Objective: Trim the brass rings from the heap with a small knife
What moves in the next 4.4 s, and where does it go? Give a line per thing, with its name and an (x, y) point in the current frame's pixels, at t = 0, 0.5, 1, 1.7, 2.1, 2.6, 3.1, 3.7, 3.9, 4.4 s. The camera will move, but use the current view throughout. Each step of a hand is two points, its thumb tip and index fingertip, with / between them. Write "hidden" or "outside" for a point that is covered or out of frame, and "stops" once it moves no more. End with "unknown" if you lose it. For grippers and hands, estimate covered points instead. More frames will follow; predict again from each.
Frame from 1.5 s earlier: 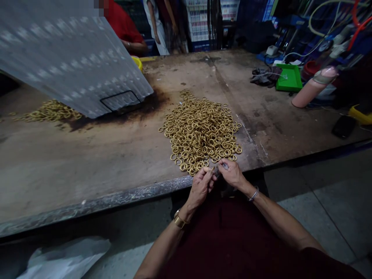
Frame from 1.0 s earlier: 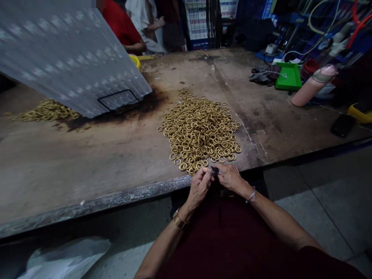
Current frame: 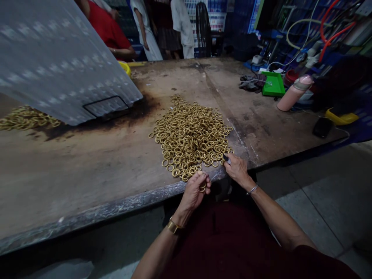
small dark-tipped knife: (227, 159) (212, 171) (219, 164) (217, 167) (217, 169) (217, 170) (225, 162) (223, 168) (214, 174) (215, 170)
small bunch of brass rings: (203, 186) (202, 182) (204, 173) (206, 175) (206, 178) (207, 181) (207, 196) (206, 191) (205, 182) (204, 180)
left hand: (208, 174)/(206, 178) (208, 167)/(208, 173) (208, 170)/(205, 174) (209, 176)/(208, 174) (209, 176)/(208, 176) (208, 179)/(206, 179) (208, 188)/(208, 186) (209, 179)/(209, 180) (206, 177)/(207, 180) (205, 178)/(206, 180)
right hand: (227, 161)/(224, 158) (212, 172)/(206, 169) (210, 165)/(210, 168) (208, 170)/(211, 175) (208, 173)/(212, 176) (209, 176)/(211, 180) (223, 163)/(224, 158) (217, 169)/(217, 169) (207, 176)/(209, 177) (207, 174)/(209, 177)

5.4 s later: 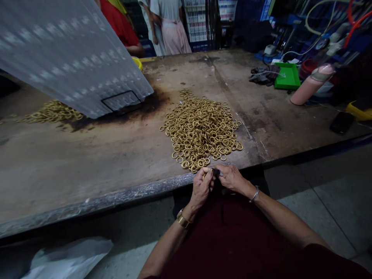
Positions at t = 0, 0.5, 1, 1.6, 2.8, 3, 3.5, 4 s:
small dark-tipped knife: (217, 172) (225, 156) (227, 154) (224, 157) (219, 168) (222, 160) (206, 146) (220, 149)
small bunch of brass rings: (210, 175) (209, 183) (208, 179) (210, 164) (211, 170) (212, 178) (204, 180) (204, 177)
left hand: (212, 172)/(211, 176) (211, 172)/(211, 176) (210, 167)/(209, 172) (213, 162)/(214, 164) (214, 166)/(214, 172) (217, 171)/(216, 175) (207, 171)/(208, 170) (207, 168)/(204, 171)
right hand: (220, 174)/(216, 174) (222, 158)/(225, 154) (225, 155)/(225, 154) (215, 158)/(218, 160) (220, 169)/(216, 168) (222, 163)/(220, 159) (206, 147)/(208, 146) (211, 150)/(212, 152)

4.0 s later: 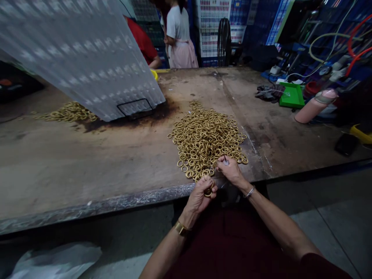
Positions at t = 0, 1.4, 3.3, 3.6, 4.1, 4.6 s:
small dark-tipped knife: (226, 161) (227, 177) (209, 159) (210, 157) (216, 164) (212, 165)
small bunch of brass rings: (209, 190) (213, 183) hidden hidden hidden hidden
left hand: (213, 180)/(208, 182) (218, 181)/(216, 184) (226, 204)/(227, 196) (221, 195)/(223, 194) (207, 171)/(203, 168) (206, 168)/(204, 167)
right hand: (217, 162)/(218, 164) (217, 176)/(217, 180) (211, 162)/(209, 159) (211, 159)/(209, 159) (213, 164)/(211, 162) (211, 166)/(208, 165)

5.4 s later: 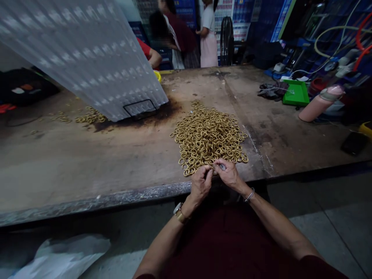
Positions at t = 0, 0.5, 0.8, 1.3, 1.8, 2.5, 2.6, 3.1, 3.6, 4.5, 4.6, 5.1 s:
small dark-tipped knife: (222, 167) (227, 165) (226, 166) (221, 175) (241, 150) (241, 152) (237, 157) (226, 165) (228, 172) (224, 172) (222, 174) (220, 176)
small bunch of brass rings: (213, 167) (216, 171) (216, 172) (215, 174) (215, 176) (215, 174) (215, 173) (217, 172) (219, 173) (215, 173) stops
left hand: (212, 171)/(213, 170) (217, 172)/(216, 174) (217, 173)/(216, 176) (216, 173)/(214, 176) (216, 176)/(214, 179) (216, 173)/(214, 177) (216, 171)/(216, 170) (215, 175)/(220, 171) (217, 177)/(221, 180) (213, 173)/(215, 179) stops
right hand: (214, 166)/(214, 168) (218, 167)/(218, 171) (217, 168)/(217, 172) (220, 178)/(216, 180) (238, 151)/(236, 149) (237, 152)/(236, 155) (232, 156)/(233, 160) (220, 174)/(224, 174) (216, 171)/(222, 175) (218, 171)/(218, 174) (219, 174)/(217, 176) (223, 178)/(218, 179)

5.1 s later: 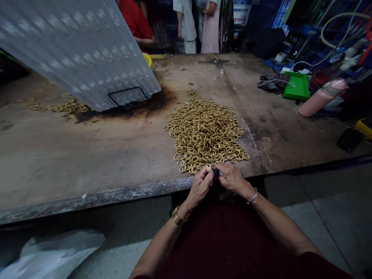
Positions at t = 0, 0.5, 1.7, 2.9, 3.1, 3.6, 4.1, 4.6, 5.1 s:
small dark-tipped knife: (218, 172) (227, 164) (225, 165) (219, 172) (224, 166) (224, 159) (225, 168) stops
small bunch of brass rings: (211, 170) (213, 176) (215, 168) (213, 171) (213, 174) (208, 186) (211, 179) (214, 171) (210, 180)
left hand: (215, 171)/(211, 178) (213, 174)/(212, 181) (216, 164)/(215, 167) (216, 169)/(215, 173) (217, 173)/(215, 177) (214, 176)/(212, 174) (215, 167)/(214, 166) (215, 170)/(214, 175) (213, 171)/(211, 173)
right hand: (222, 175)/(216, 175) (226, 166)/(223, 163) (219, 164)/(219, 166) (220, 175)/(216, 175) (225, 170)/(220, 168) (223, 161)/(224, 158) (221, 169)/(220, 166) (217, 166)/(219, 171) (220, 168)/(220, 171)

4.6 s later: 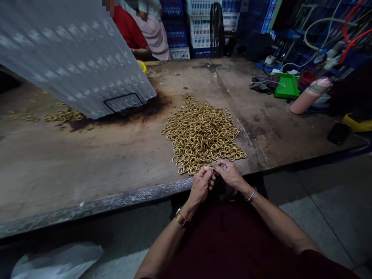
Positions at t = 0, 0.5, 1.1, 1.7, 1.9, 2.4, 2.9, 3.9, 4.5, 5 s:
small dark-tipped knife: (223, 166) (225, 167) (218, 173) (218, 161) (219, 161) (221, 163) (221, 165) (217, 174) (215, 168) (208, 164)
small bunch of brass rings: (212, 170) (208, 179) (210, 175) (203, 184) (203, 185) (212, 174) (210, 172) (210, 176) (212, 201) hidden
left hand: (213, 169)/(212, 174) (211, 170)/(209, 173) (212, 173)/(210, 176) (206, 174)/(208, 171) (206, 172)/(206, 176) (212, 172)/(213, 168) (211, 172)/(210, 172) (211, 171)/(211, 177) (220, 191)/(216, 197) (224, 195)/(227, 192)
right hand: (215, 165)/(217, 170) (218, 167)/(218, 171) (219, 175)/(215, 175) (219, 164)/(218, 161) (221, 164)/(220, 161) (215, 172)/(217, 171) (213, 167)/(215, 171) (217, 177)/(214, 180) (214, 169)/(211, 165) (208, 167)/(207, 164)

